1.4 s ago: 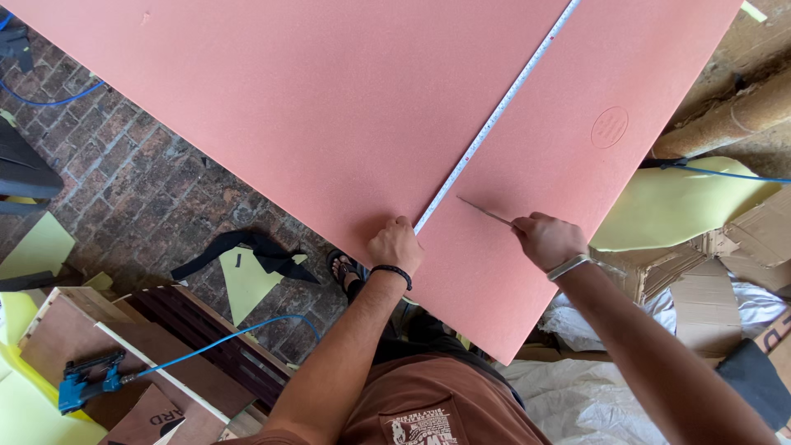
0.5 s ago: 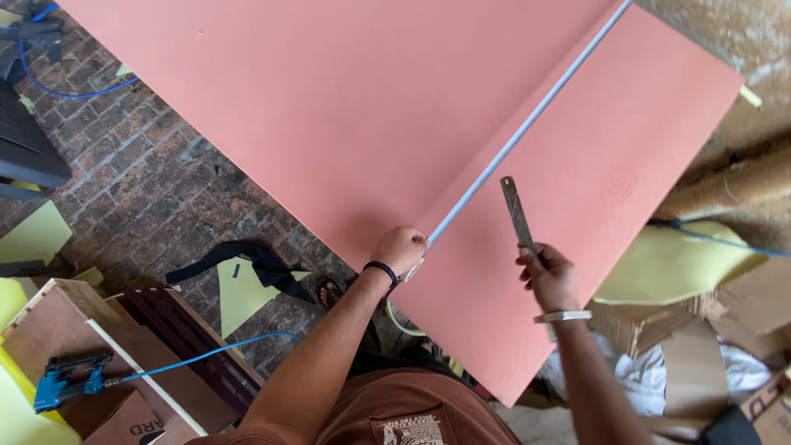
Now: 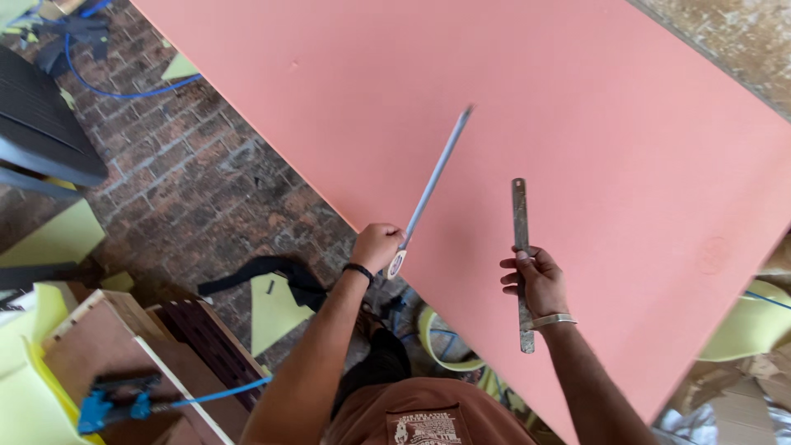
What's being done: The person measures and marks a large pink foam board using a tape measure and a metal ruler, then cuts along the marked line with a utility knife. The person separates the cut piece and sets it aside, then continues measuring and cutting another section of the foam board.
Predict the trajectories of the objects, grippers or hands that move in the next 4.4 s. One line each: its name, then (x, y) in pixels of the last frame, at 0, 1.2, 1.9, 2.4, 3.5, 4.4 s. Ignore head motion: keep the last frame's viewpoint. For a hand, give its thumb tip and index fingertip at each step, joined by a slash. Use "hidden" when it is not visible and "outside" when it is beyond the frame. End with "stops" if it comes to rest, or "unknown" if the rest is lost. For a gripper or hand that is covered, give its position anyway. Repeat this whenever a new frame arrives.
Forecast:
blue tape measure: (395, 262) (260, 56) (330, 20) (356, 3) stops
long flat metal blade: (522, 241) (398, 58) (353, 100) (366, 84) (322, 72) (324, 88)
large pink foam board: (494, 155) (494, 155) (494, 155) (494, 155) (445, 114) (435, 138)
left hand: (404, 232)/(402, 235) (268, 61)/(263, 52) (326, 30)/(340, 10) (277, 44)/(284, 25) (236, 29)/(244, 49) (216, 6)/(216, 5)
right hand: (520, 253)/(513, 250) (378, 68)/(380, 72) (329, 109)/(333, 112) (342, 94)/(347, 98) (307, 87)/(330, 87) (299, 96)/(316, 104)

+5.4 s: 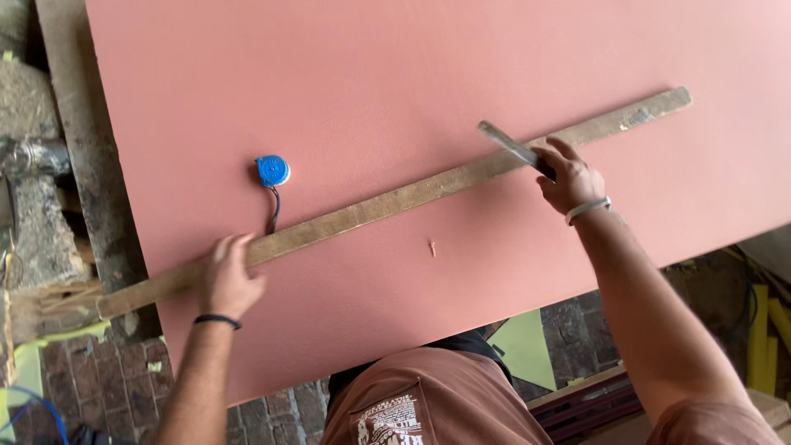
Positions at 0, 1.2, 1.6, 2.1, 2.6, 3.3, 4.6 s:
long flat metal blade: (515, 148) (528, 158) (536, 209) (540, 218) (542, 192) (523, 163) (209, 320)
long wooden straightedge: (402, 200) (429, 211) (395, 266) (403, 274) (412, 262) (364, 266) (337, 271)
left hand: (264, 270)/(249, 232) (336, 259)/(311, 236) (295, 275)/(242, 308) (291, 288)/(233, 316) (278, 280)/(223, 309) (375, 224)/(346, 210) (275, 313)/(201, 345)
right hand: (540, 182)/(539, 152) (547, 174)/(542, 148) (563, 216)/(561, 197) (564, 227)/(564, 204) (572, 222)/(555, 180) (548, 185)/(547, 161) (253, 296)/(221, 291)

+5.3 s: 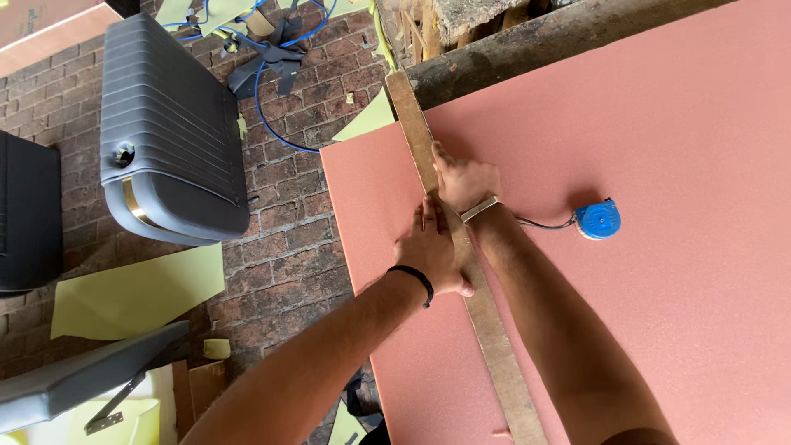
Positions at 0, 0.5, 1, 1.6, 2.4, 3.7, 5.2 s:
long flat metal blade: (485, 278) (497, 300) outside outside outside outside outside
long wooden straightedge: (476, 290) (476, 290) (476, 290) (476, 290) (465, 311) outside outside
left hand: (470, 299)/(436, 204) (469, 287)/(445, 207) (486, 383)/(474, 293) (456, 333)/(448, 251) outside/(491, 410) outside outside
right hand: (436, 169)/(437, 145) (499, 314)/(495, 288) (500, 345)/(496, 307) outside outside outside outside

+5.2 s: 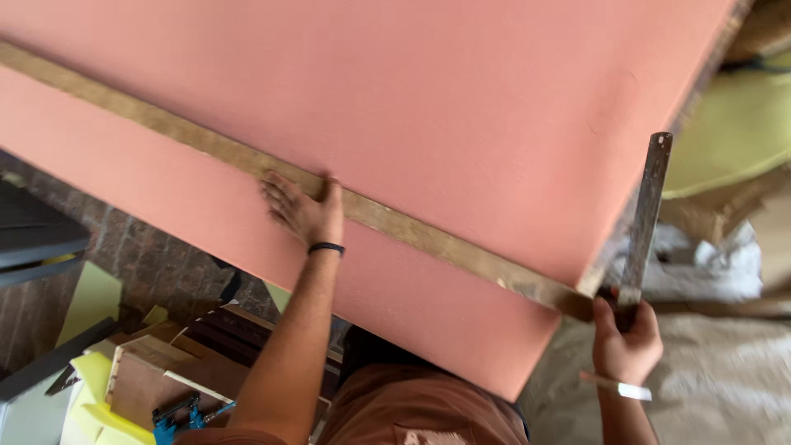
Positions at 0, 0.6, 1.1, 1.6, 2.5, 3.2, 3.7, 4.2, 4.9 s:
long flat metal blade: (646, 216) (530, 252) (531, 251) (532, 250) (614, 210) (609, 206) (609, 204) (353, 155) (223, 181)
long wooden straightedge: (278, 173) (327, 205) (323, 207) (328, 206) (289, 180) (291, 183) (281, 180) (312, 200) (312, 200)
left hand: (337, 174)/(269, 173) (321, 189)/(259, 180) (314, 188)/(250, 178) (304, 178)/(244, 170) (303, 172)/(242, 158) (304, 173)/(243, 161) (299, 174)/(240, 158) (266, 194)/(198, 160) (273, 225)/(207, 178)
right hand: (600, 301)/(613, 293) (540, 328)/(547, 323) unknown

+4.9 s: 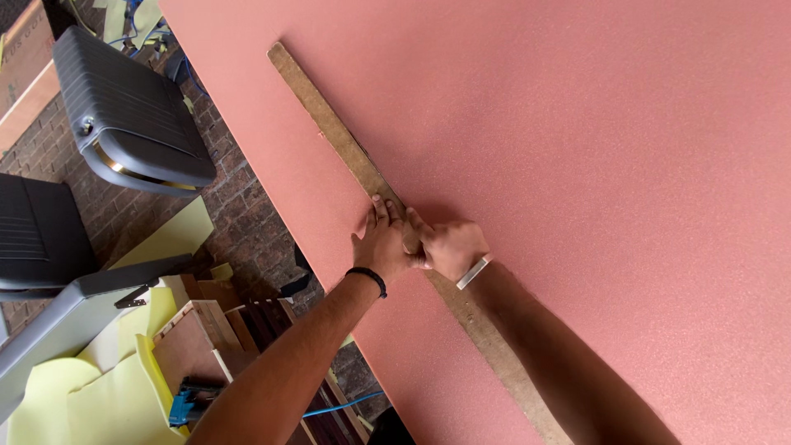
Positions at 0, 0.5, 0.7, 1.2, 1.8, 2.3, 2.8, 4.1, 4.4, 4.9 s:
long flat metal blade: (407, 211) (465, 279) (475, 268) (649, 410) outside outside (605, 351) (262, 10) (247, 2) outside
long wooden straightedge: (414, 241) (414, 241) (414, 241) (414, 241) (414, 241) (477, 203) (575, 118) stops
left hand: (433, 269)/(390, 200) (427, 247)/(383, 189) (476, 313)/(450, 242) (521, 317)/(482, 242) (510, 310)/(453, 255) (564, 268)/(504, 239) (513, 275)/(490, 228) (285, 52)/(263, 35) (277, 43)/(256, 29) (278, 44)/(258, 29)
right hand: (407, 260)/(409, 218) (493, 314)/(472, 277) (491, 298)/(479, 258) outside/(668, 420) outside outside outside/(669, 443) (303, 49)/(291, 26) (282, 29)/(269, 11) (279, 23)/(273, 10)

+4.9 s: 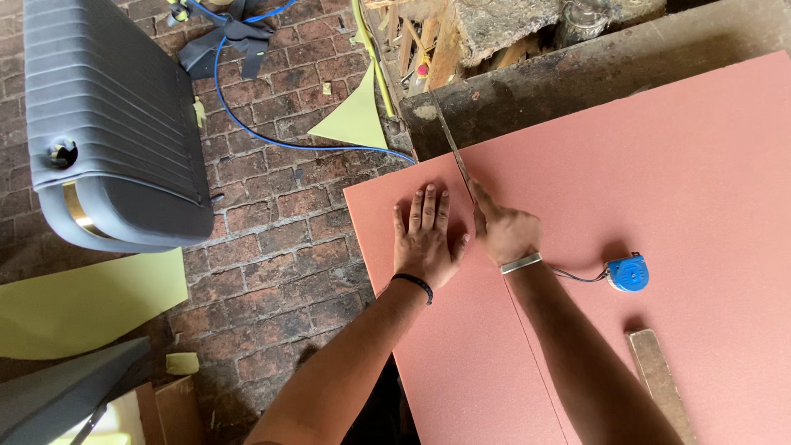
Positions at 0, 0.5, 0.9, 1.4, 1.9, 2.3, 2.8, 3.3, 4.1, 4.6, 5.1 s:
long flat metal blade: (452, 143) (452, 152) (492, 231) (521, 299) outside outside outside outside outside outside outside
left hand: (465, 234)/(444, 191) (467, 236)/(444, 193) (479, 251)/(452, 208) outside/(503, 356) outside outside outside outside outside outside outside
right hand: (475, 201)/(476, 181) (463, 205)/(468, 181) (501, 269)/(495, 245) (531, 335)/(524, 309) outside outside outside outside outside outside outside

